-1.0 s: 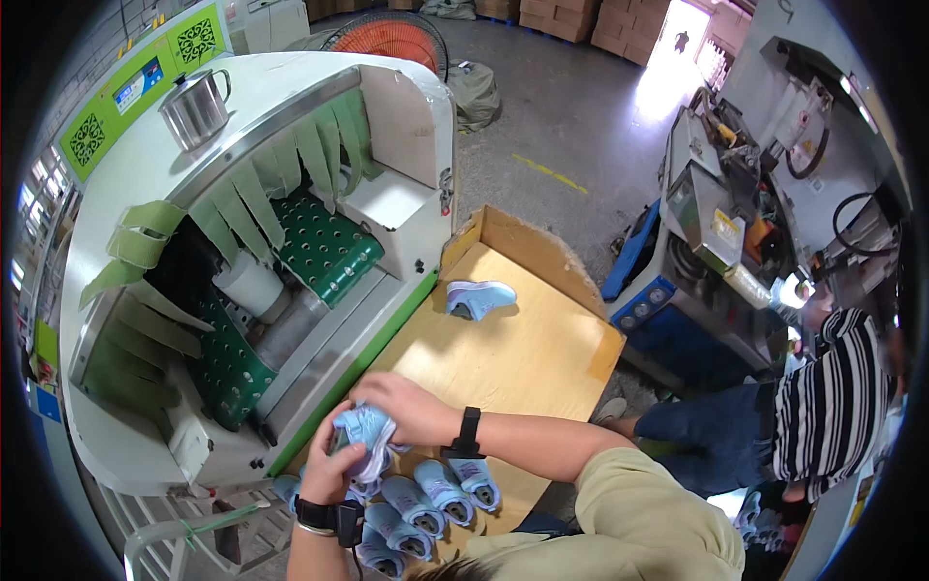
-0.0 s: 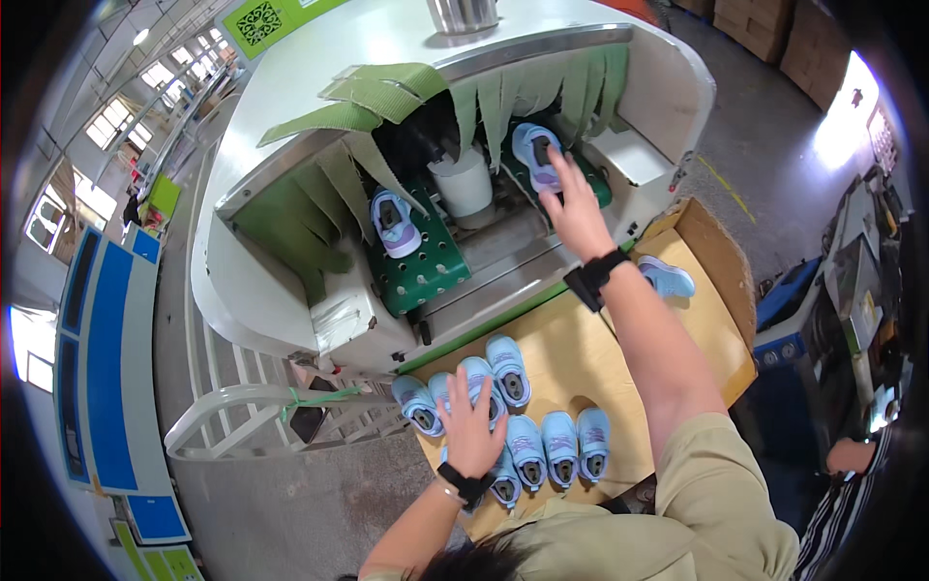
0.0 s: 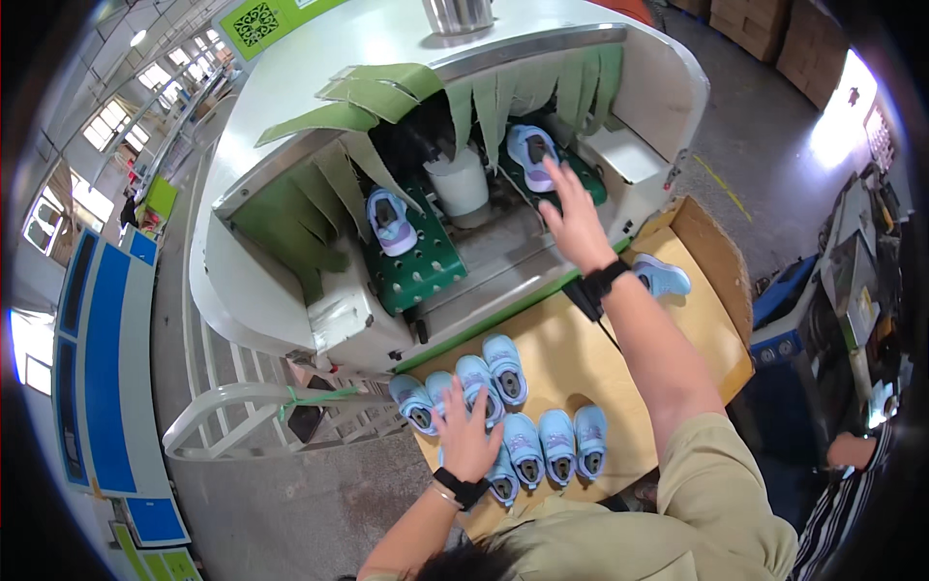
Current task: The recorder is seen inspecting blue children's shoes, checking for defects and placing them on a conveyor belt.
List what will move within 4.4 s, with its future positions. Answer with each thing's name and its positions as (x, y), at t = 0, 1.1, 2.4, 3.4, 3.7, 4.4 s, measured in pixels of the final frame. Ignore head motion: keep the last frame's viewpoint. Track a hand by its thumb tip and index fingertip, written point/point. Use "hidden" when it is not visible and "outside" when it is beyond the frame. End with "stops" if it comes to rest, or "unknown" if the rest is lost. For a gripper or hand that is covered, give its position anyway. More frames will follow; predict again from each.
light blue children's shoe: (660, 276) (660, 276) (552, 342) (524, 164) stops
light blue children's shoe: hidden (642, 328) (426, 265) (393, 230) stops
light blue children's shoe: hidden hidden hidden (633, 309) (633, 309) (569, 376)
left hand: (500, 422)/(481, 382) (488, 446)/(468, 410) (447, 281)/(405, 245) (501, 461)/(482, 433) (498, 458)/(481, 430) (518, 445)/(511, 389)
right hand: (546, 209)/(547, 166) (646, 312)/(661, 304) (541, 372)/(546, 332) (554, 378)/(544, 353) (605, 375)/(612, 355) (590, 362)/(580, 341)

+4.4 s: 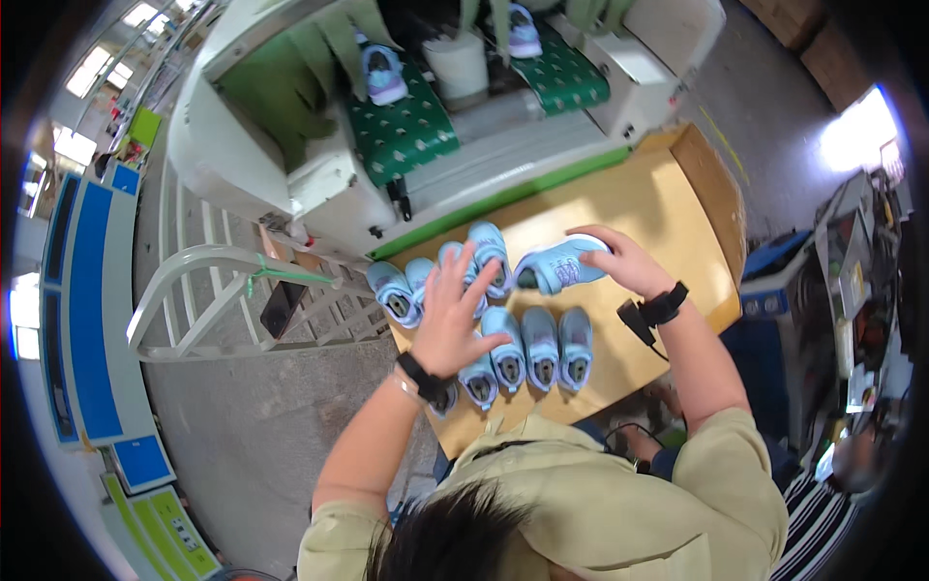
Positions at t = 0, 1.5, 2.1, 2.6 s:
light blue children's shoe: (560, 266) (388, 95) (388, 95) hidden
left hand: (501, 339)/(498, 269) (497, 378)/(483, 343) (478, 341)/(469, 310) (494, 309)/(487, 278)
right hand: (583, 256)/(572, 234) (572, 335)/(569, 300) (567, 457)/(575, 450) (539, 530)/(543, 527)

